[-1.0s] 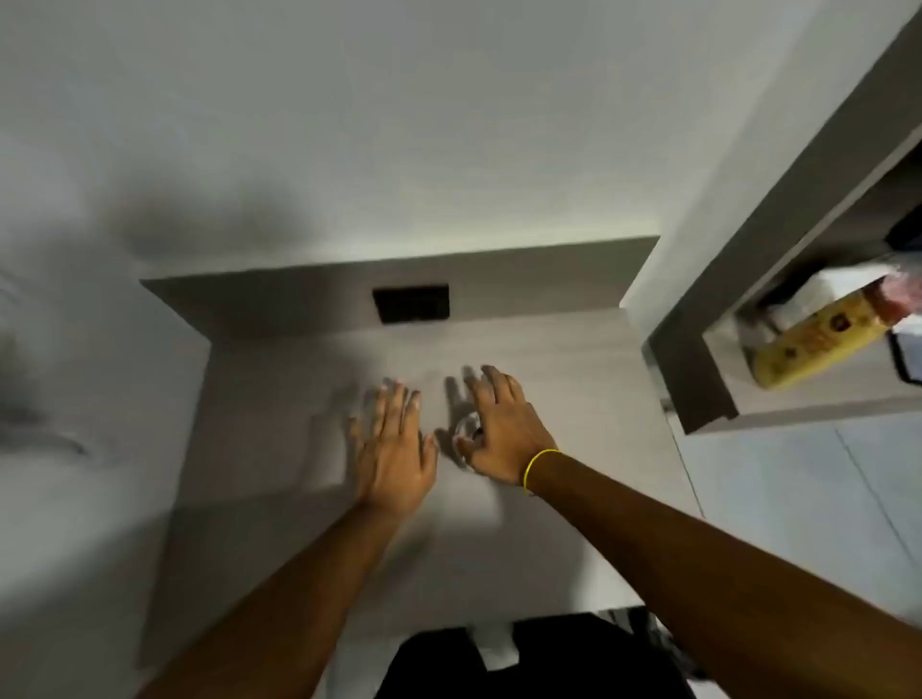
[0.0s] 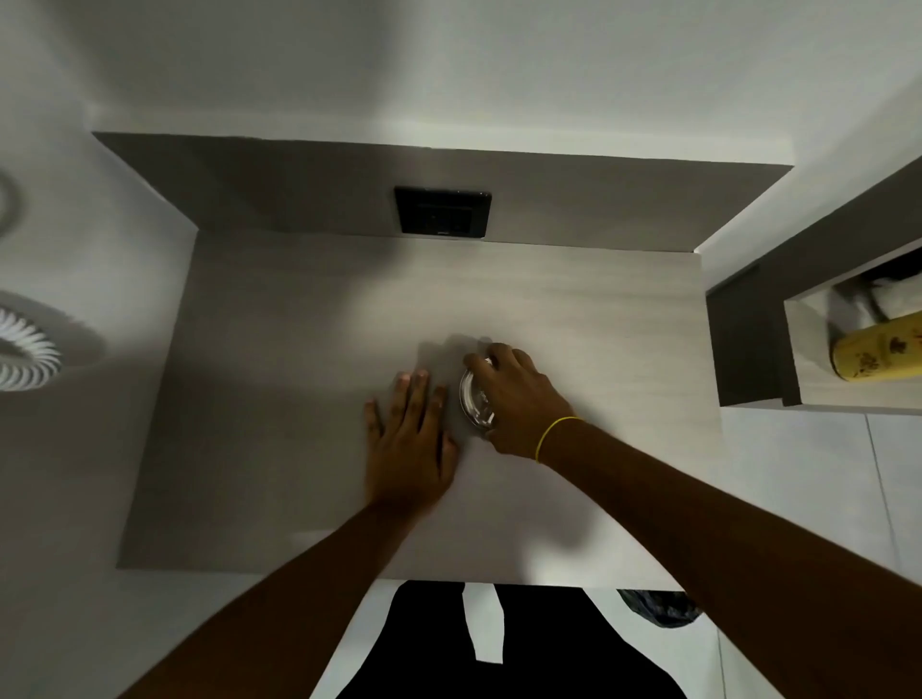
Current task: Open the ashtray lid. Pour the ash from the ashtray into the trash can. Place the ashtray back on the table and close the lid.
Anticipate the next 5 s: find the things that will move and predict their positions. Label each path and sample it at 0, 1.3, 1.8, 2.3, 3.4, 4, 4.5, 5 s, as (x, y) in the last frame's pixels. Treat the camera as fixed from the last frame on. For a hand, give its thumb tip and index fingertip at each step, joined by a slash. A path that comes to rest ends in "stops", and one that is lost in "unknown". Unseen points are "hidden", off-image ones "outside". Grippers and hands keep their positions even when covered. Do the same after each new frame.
round steel ashtray lid with hole: (484, 396) (565, 346) stops
round steel ashtray bowl: (484, 404) (495, 392) (656, 440) (832, 621) (689, 561) (686, 558) (810, 547) (581, 414)
left hand: (446, 434)/(436, 387) (442, 432)/(432, 386) (598, 511)/(612, 477) (630, 527)/(660, 493) (670, 545)/(664, 503) (642, 538)/(665, 504) (627, 546)/(669, 504) (525, 455)/(510, 404)
right hand: (485, 442)/(470, 359) (523, 409)/(526, 376) (669, 465)/(696, 428) (832, 644)/(889, 638) (690, 573)/(692, 527) (691, 561)/(699, 528) (799, 579)/(840, 591) (600, 441)/(618, 436)

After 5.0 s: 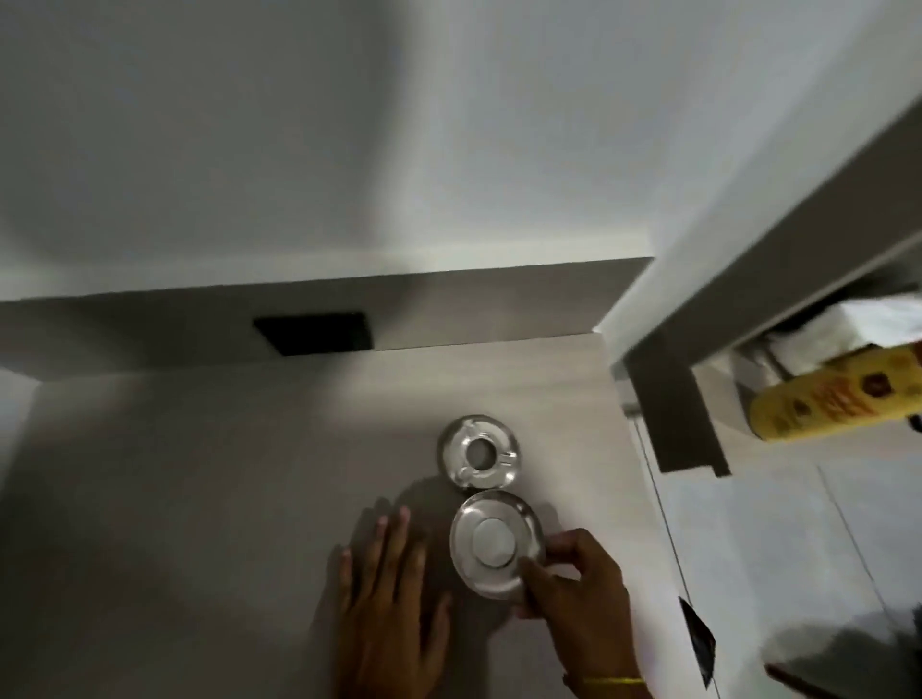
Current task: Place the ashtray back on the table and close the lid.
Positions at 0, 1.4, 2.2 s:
round steel ashtray lid with hole: (480, 453) (463, 488) (401, 525)
round steel ashtray bowl: (496, 543) (401, 535) (401, 535)
left hand: (443, 602)/(422, 536) (348, 556)/(322, 505) (349, 556)/(323, 506)
right hand: (522, 572)/(538, 567) (428, 535)/(446, 449) (379, 579)/(373, 476)

